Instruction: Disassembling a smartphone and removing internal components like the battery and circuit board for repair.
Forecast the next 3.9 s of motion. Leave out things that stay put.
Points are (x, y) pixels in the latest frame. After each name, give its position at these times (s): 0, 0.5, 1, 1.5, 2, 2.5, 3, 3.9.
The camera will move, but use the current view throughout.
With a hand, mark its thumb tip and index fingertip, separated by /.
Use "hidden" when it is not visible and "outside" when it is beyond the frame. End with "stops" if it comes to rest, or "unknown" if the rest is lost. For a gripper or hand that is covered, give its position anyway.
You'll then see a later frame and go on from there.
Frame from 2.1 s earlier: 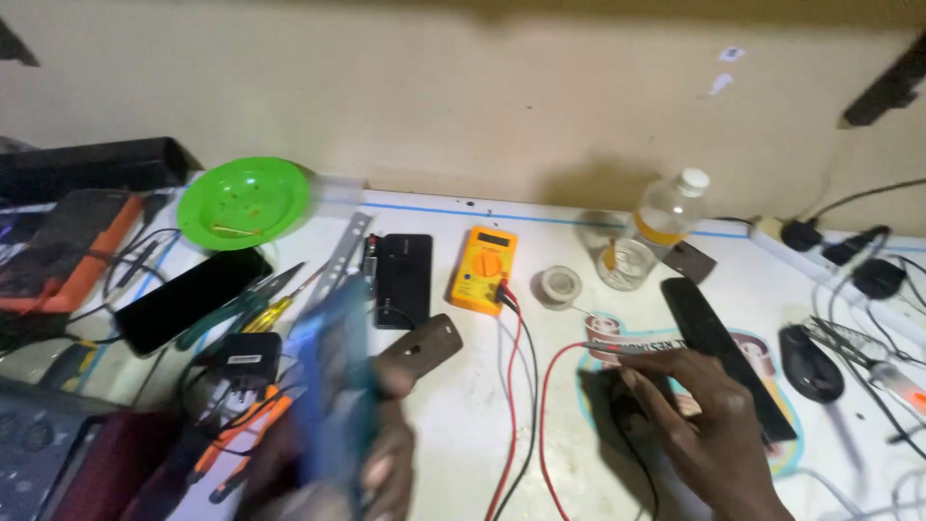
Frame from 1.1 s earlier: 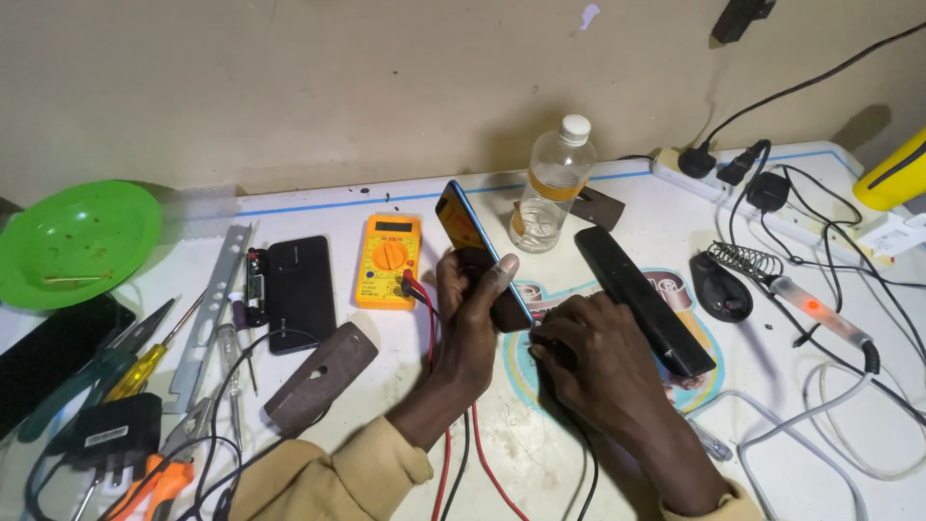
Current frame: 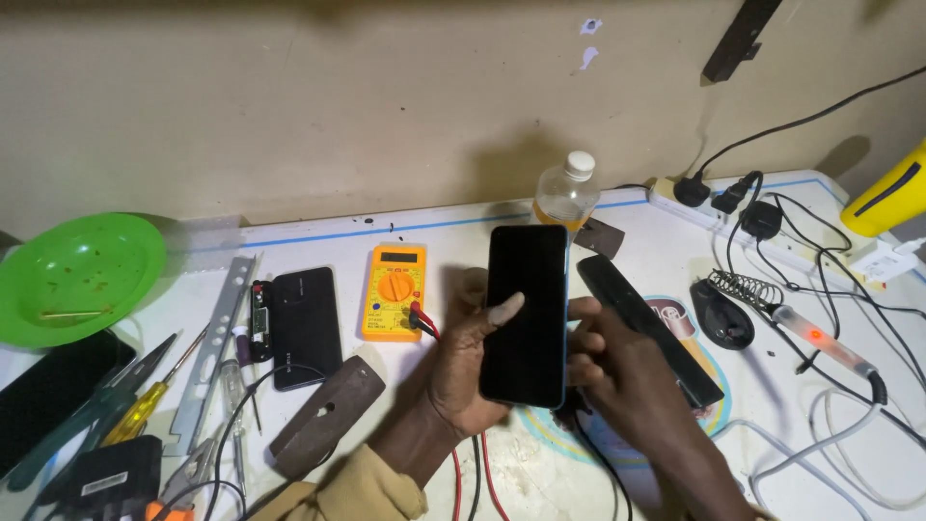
blue smartphone: (525, 316) (576, 348) (590, 351) (592, 352) (592, 353) (601, 359) (562, 350) (524, 323)
left hand: (523, 300)/(567, 279) (613, 386)/(576, 262) (630, 390)/(557, 264) (631, 392)/(557, 265) (639, 391)/(557, 266) (648, 406)/(573, 266) (572, 344)/(598, 320) (481, 272)/(488, 300)
right hand: (588, 365)/(562, 320) (628, 323)/(625, 305) (630, 334)/(641, 331) (630, 331)/(642, 340) (630, 331)/(640, 343) (629, 341)/(632, 334) (655, 338)/(657, 318) (544, 391)/(533, 350)

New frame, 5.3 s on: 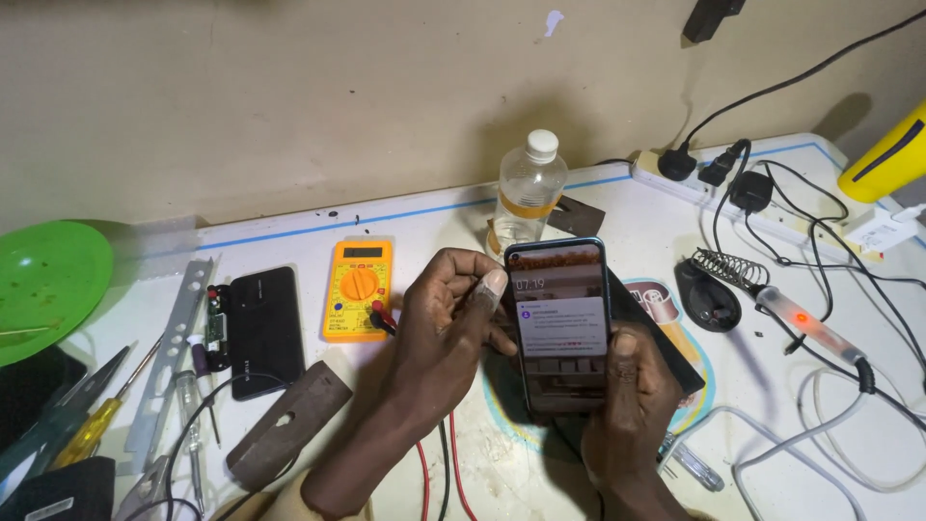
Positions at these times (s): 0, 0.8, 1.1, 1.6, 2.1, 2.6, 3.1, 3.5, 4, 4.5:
blue smartphone: (561, 329) (557, 333) (555, 332) (565, 325) (577, 319) (573, 320) (612, 302) (641, 292) (587, 297) (530, 308)
small SIM card tray: hidden hidden hidden (486, 281) (426, 258) (452, 276) stops
clear plastic bottle with white cap: (527, 198) (527, 198) (527, 198) (527, 198) (527, 198) (527, 198) (527, 198) (523, 172) (499, 153) (499, 153)
long black plastic casing: (651, 333) (651, 333) (651, 333) (651, 333) (651, 333) (651, 333) (651, 333) (651, 333) (623, 282) (605, 251)
left hand: (501, 277)/(503, 277) (479, 283)/(486, 289) (512, 286)/(509, 269) (479, 279)/(488, 274) (410, 263)/(427, 259) (443, 271)/(450, 277) (465, 257)/(455, 253) (527, 213)/(497, 168) (576, 283)/(574, 278) (544, 311)/(544, 291)
right hand: (629, 340)/(592, 343) (613, 322)/(589, 350) (608, 316)/(612, 370) (613, 305)/(609, 356) (621, 302)/(606, 340) (619, 298)/(590, 331) (663, 289)/(637, 309) (697, 284)/(664, 274) (645, 287)/(619, 306) (609, 282)/(653, 288)

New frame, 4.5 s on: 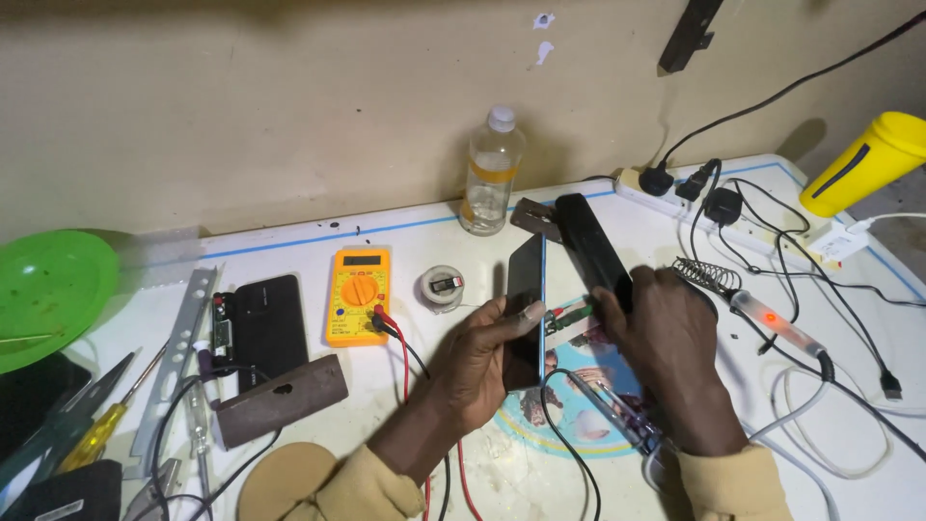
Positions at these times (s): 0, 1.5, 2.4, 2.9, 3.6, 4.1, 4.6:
blue smartphone: (527, 311) (474, 268) (480, 265) (472, 270) (470, 272) (468, 271) (478, 271)
left hand: (540, 313)/(539, 296) (517, 289)/(459, 253) (531, 296)/(469, 265) (529, 296)/(460, 278) (528, 302)/(459, 275) (528, 305)/(456, 277) (539, 306)/(468, 277)
right hand: (598, 289)/(637, 294) (556, 340)/(572, 325) (560, 339)/(584, 357) (553, 340)/(574, 358) (536, 361)/(550, 356) (538, 350)/(551, 363) (547, 346)/(568, 355)

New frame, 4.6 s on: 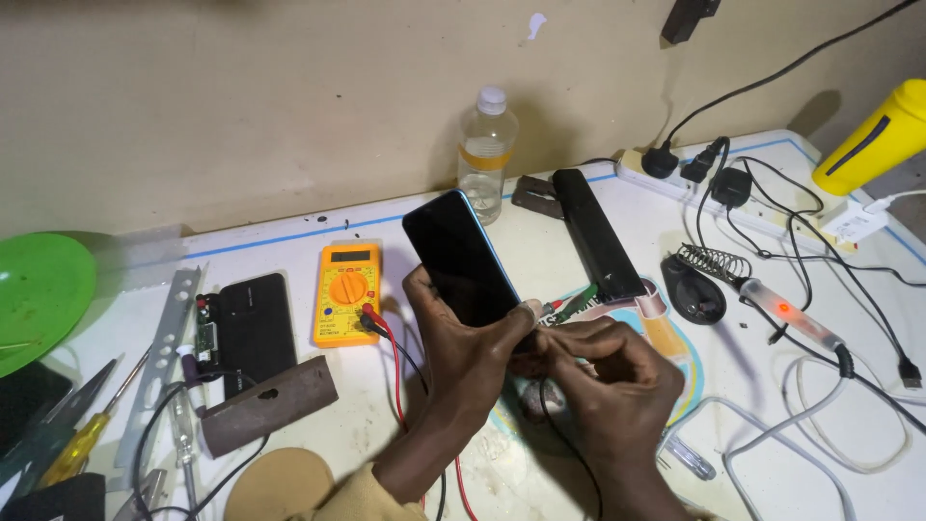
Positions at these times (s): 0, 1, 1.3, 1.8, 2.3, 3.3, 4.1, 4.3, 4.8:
blue smartphone: (466, 268) (556, 294) (573, 307) (597, 352) (596, 358) (595, 363) (555, 329) (551, 327) (550, 323)
left hand: (531, 304)/(455, 274) (540, 305)/(524, 283) (546, 349)/(534, 263) (604, 385)/(602, 284) (589, 380)/(608, 294) (613, 393)/(612, 307) (584, 346)/(561, 272) (562, 337)/(562, 271) (588, 349)/(552, 267)
right hand: (540, 346)/(562, 356) (627, 308)/(651, 325) (634, 309)/(660, 324) (654, 345)/(694, 357) (646, 357)/(681, 367) (640, 333)/(676, 346) (615, 338)/(646, 349) (602, 340)/(623, 366) (623, 333)/(652, 343)

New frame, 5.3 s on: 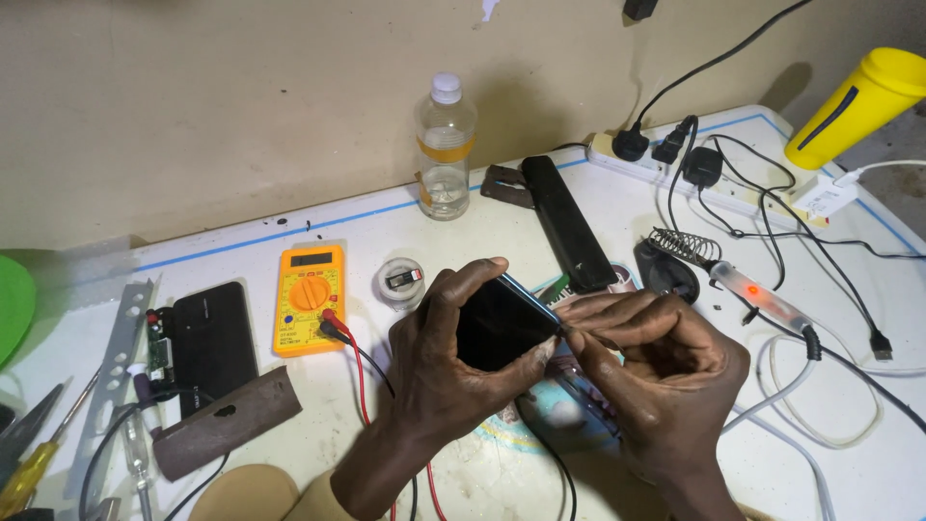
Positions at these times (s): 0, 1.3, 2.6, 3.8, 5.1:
blue smartphone: (503, 324) (463, 341) (425, 291) (421, 299) (418, 296)
phone back cover with white lining: hidden hidden hidden (448, 275) (489, 272)
left hand: (545, 344)/(496, 264) (465, 274)/(425, 262) (422, 252)/(366, 209) (413, 258)/(377, 206) (411, 234)/(424, 230)
right hand: (570, 336)/(603, 348) (499, 353)/(525, 364) (503, 368)/(529, 377) (537, 329)/(565, 343) (556, 315)/(562, 299)

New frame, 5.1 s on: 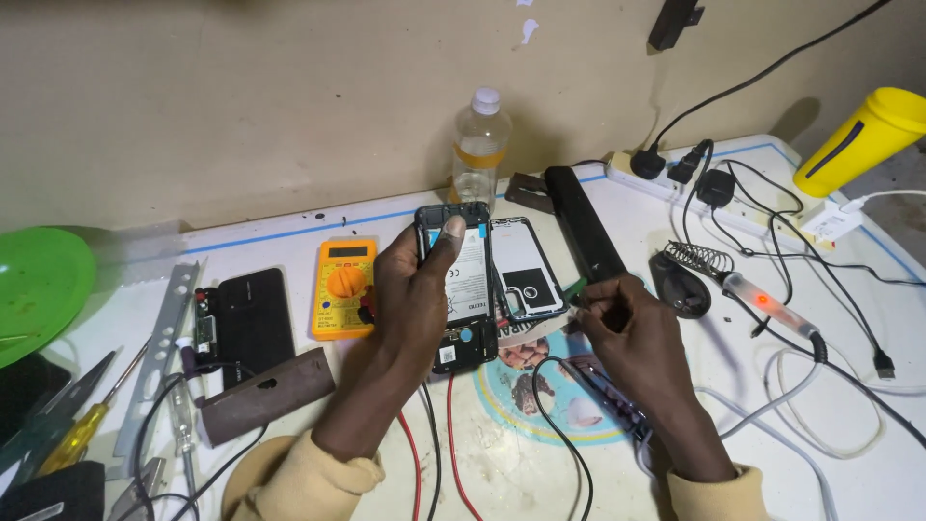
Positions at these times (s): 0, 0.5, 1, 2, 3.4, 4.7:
blue smartphone: (459, 287) (460, 224) (525, 184) (461, 276) (460, 267) (467, 285)
phone back cover with white lining: (522, 269) (506, 289) (500, 415) (476, 404) stops
small green screwdriver: (576, 289) (607, 316) (609, 298) (613, 255) (525, 338) (551, 351)
left hand: (458, 228)/(466, 227) (411, 216)/(410, 201) (459, 226)/(469, 211) (419, 253)/(487, 244) (420, 250)/(487, 237) (443, 270)/(492, 246)
right hand: (580, 315)/(586, 300) (569, 320)/(560, 310) (557, 347)/(539, 338) (599, 269)/(606, 251) (556, 375)/(520, 364) (547, 360)/(543, 340)

